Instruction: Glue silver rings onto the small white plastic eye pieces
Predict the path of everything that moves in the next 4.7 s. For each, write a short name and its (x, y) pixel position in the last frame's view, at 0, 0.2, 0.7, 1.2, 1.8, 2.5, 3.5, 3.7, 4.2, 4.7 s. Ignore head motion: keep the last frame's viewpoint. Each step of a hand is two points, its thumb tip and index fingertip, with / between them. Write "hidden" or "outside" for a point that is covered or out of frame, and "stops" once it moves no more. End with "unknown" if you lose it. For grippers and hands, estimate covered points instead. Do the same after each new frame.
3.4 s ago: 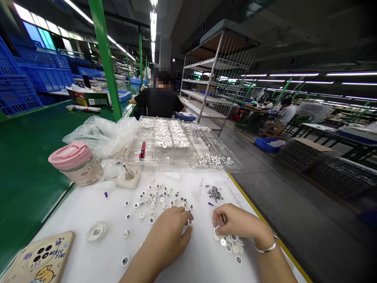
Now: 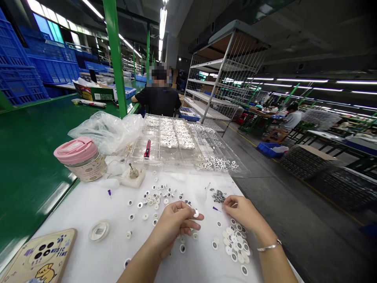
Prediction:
small silver ring: hidden hidden (221, 203) (220, 204) (203, 210) (201, 212) (199, 211) stops
left hand: (196, 210)/(191, 214) (197, 214)/(193, 218) (198, 209)/(199, 207) (202, 214)/(200, 208) (204, 215)/(201, 210) (203, 215)/(203, 210) (200, 216)/(200, 210) (199, 215)/(201, 208) stops
right hand: (226, 207)/(224, 207) (225, 207)/(222, 207) (224, 206)/(222, 209) (223, 207)/(220, 206) (206, 213)/(204, 209) (207, 213)/(203, 210) (204, 210)/(198, 207) (204, 210)/(198, 208) (205, 210)/(198, 208) (205, 214)/(196, 206)

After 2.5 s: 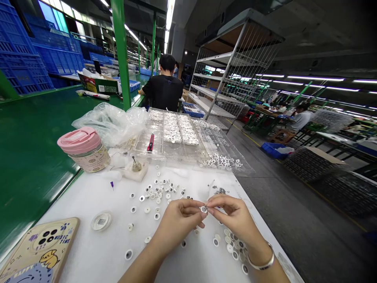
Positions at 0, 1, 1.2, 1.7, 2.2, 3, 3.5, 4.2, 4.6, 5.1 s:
white plastic eye piece: (203, 210) (202, 208) (201, 207) (201, 206) (200, 206) (202, 202) (202, 202) (201, 203) (198, 205) (199, 208)
white glue bottle with needle tip: (208, 192) (208, 192) (208, 192) (208, 192) (208, 192) (208, 192) (208, 192) (208, 192) (208, 192) (218, 191)
left hand: (206, 212)/(206, 207) (203, 213)/(203, 207) (202, 212)/(204, 205) (202, 212)/(203, 205) (202, 210)/(203, 203) (202, 206)/(200, 199) (201, 199)/(200, 201) (200, 202)/(204, 207) (198, 199)/(200, 212) (201, 199)/(202, 216)
right hand: (210, 210)/(207, 207) (208, 206)/(201, 203) (208, 207)/(201, 204) (208, 207)/(201, 204) (208, 211)/(199, 203) (210, 212)/(200, 198) (206, 207)/(200, 195) (204, 205)/(197, 198) (224, 194)/(222, 189) (216, 190)/(211, 184)

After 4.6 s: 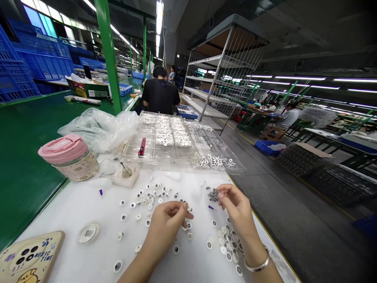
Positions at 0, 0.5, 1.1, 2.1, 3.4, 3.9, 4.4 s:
white plastic eye piece: (189, 208) (190, 211) (195, 219) (198, 225) stops
white glue bottle with needle tip: (200, 195) (208, 193) (233, 199) (230, 209) stops
left hand: (188, 202)/(191, 215) (191, 202)/(193, 219) (195, 211)/(198, 229) (199, 217)/(200, 234) stops
right hand: (215, 195)/(213, 191) (207, 191)/(203, 185) (229, 197)/(220, 196) (226, 208)/(218, 210) (226, 209)/(219, 213) stops

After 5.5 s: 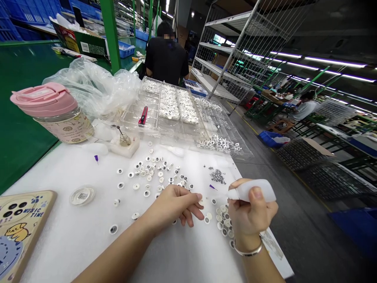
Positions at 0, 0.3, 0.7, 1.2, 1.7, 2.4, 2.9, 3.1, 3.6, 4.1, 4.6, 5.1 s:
white plastic eye piece: (201, 200) (201, 201) (202, 201) (202, 201) (203, 202) (204, 202) (203, 202) (203, 202) (203, 203) (204, 205) stops
white glue bottle with needle tip: (255, 192) (256, 193) (249, 190) (248, 191) (248, 192) (254, 192) (250, 193) (250, 194) (251, 192) (246, 188) stops
left hand: (203, 195)/(202, 212) (203, 195)/(201, 211) (204, 195)/(201, 212) (204, 195)/(201, 213) (205, 196)/(203, 213) (206, 197)/(205, 213) (205, 197)/(204, 213) (206, 197)/(203, 213) (205, 197)/(204, 213) (205, 201)/(204, 216) (206, 200)/(204, 215) (206, 203)/(203, 218)
right hand: (252, 189)/(235, 191) (251, 187)/(244, 199) (243, 185)/(246, 208) (242, 186)/(245, 207) (241, 187)/(245, 208) (248, 188)/(246, 206) (242, 188)/(242, 206) (242, 189)/(241, 206) (244, 187)/(246, 207) (241, 182)/(239, 201) (243, 182)/(237, 197) (238, 184)/(242, 205)

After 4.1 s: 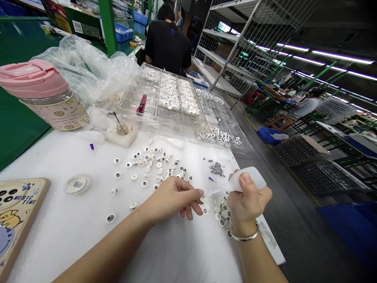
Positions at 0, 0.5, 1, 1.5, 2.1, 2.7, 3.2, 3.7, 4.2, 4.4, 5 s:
white plastic eye piece: (203, 197) (203, 196) (203, 199) (203, 200) (202, 200) (182, 166) (165, 153) (168, 153) (172, 153) (173, 154) (174, 155)
white glue bottle with needle tip: (247, 180) (248, 180) (244, 181) (244, 181) (272, 175) (211, 163) (200, 164) stops
thin metal pick tool: (118, 121) (118, 121) (118, 121) (118, 121) (118, 121) (118, 121) (118, 121) (116, 123) (187, 114) (200, 141) (195, 147)
left hand: (205, 192)/(202, 207) (206, 191)/(203, 206) (205, 194)/(202, 209) (205, 195)/(202, 210) (204, 194)/(202, 209) (182, 159)/(184, 174) (163, 145)/(169, 157) (168, 158)/(171, 164) (168, 146)/(174, 158) (170, 147)/(175, 160) (173, 149)/(178, 162)
right hand: (242, 174)/(239, 193) (245, 174)/(237, 189) (239, 176)/(241, 197) (238, 175)/(240, 196) (283, 171)/(255, 179) (205, 161)/(208, 155) (200, 154)/(219, 133) (111, 118)/(115, 121) (196, 109)/(200, 104) (213, 139)/(215, 133) (208, 146)/(210, 140)

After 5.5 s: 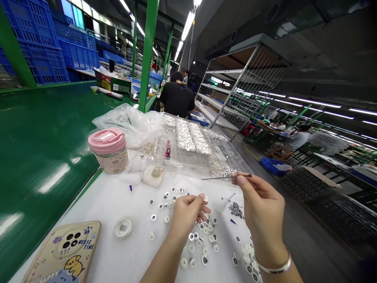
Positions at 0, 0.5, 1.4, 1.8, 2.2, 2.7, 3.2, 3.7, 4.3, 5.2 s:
white plastic eye piece: (206, 199) (211, 203) (221, 213) (226, 219) (223, 235) (213, 245) hidden hidden hidden hidden
thin metal pick tool: (225, 177) (164, 159) (159, 164) stops
white plastic eye piece: hidden hidden hidden hidden hidden hidden (244, 257) (236, 239) (220, 220) (211, 210)
left hand: (204, 194)/(208, 205) (201, 195)/(204, 205) (219, 205)/(220, 222) (225, 210)/(225, 225) (211, 196)/(210, 202) (209, 195)/(209, 200) (214, 201)/(212, 207) (236, 235)/(233, 225) (222, 217)/(218, 221) (211, 202)/(206, 208)
right hand: (237, 179)/(238, 173) (169, 154)/(168, 153) (222, 217)/(214, 207) (227, 225)/(221, 215) (227, 240)/(219, 230) (220, 257)/(209, 240) (249, 264)/(238, 253) (243, 243)/(232, 234) (238, 205)/(232, 200) (225, 196)/(220, 197)

